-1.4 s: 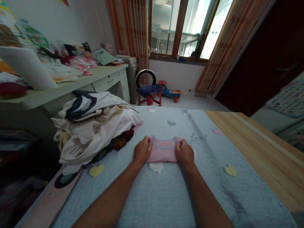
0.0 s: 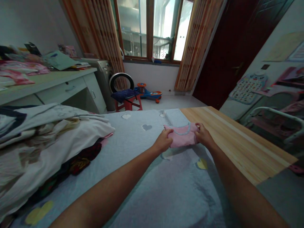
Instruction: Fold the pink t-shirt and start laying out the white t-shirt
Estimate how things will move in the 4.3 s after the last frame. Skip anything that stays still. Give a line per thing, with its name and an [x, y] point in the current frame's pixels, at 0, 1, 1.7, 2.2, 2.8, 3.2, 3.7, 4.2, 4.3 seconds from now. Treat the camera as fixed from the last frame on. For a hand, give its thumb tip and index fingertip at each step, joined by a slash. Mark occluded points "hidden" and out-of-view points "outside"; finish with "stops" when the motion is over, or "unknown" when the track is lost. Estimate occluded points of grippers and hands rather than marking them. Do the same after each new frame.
pink t-shirt: [182, 137] [189, 128] stops
white t-shirt with navy sleeves: [33, 119] [33, 119] [33, 119] [33, 119] [33, 119] [33, 119] [33, 119] [33, 119] [51, 122]
left hand: [170, 140]/[174, 131] [177, 132]/[180, 125] [184, 138]/[183, 131] [173, 157]/[173, 145] [126, 168]/[129, 156] [124, 168]/[127, 157] [30, 152]/[26, 138] [20, 146]/[33, 136] [21, 144]/[36, 135]
right hand: [196, 133]/[194, 125] [203, 125]/[203, 120] [185, 128]/[187, 125] [184, 128]/[185, 125] [162, 136]/[164, 128] [141, 149]/[144, 142] stops

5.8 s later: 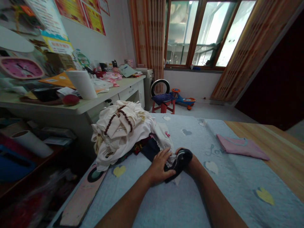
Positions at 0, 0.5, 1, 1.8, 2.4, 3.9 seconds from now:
white t-shirt with navy sleeves: [165, 149] [165, 147] [165, 148] [166, 148] [172, 150] [183, 154]
left hand: [173, 174]/[173, 154] [166, 157]/[169, 155] [167, 155]/[169, 153] [167, 166]/[167, 148] [160, 152]/[160, 150] [163, 143]/[165, 134]
right hand: [178, 159]/[177, 157] [178, 157]/[176, 151] [174, 158]/[173, 155] [174, 159]/[174, 147] [184, 152]/[181, 147] [208, 153]/[206, 147]

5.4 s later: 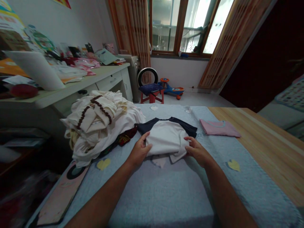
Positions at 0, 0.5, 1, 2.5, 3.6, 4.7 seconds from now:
white t-shirt with navy sleeves: [167, 136] [167, 140] [169, 149] [169, 155] [167, 157] [163, 158]
right hand: [184, 147]/[184, 139] [183, 157]/[184, 145] [198, 157]/[195, 151] [203, 172]/[200, 168] [205, 172]/[202, 171] [182, 130]/[182, 126]

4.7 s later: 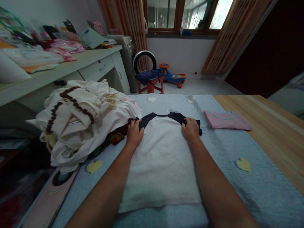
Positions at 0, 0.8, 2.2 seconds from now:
left hand: [142, 127]/[142, 120] [141, 127]/[144, 121] [144, 122]/[149, 116]
right hand: [184, 123]/[184, 119] [186, 123]/[186, 117] [178, 116]/[179, 113]

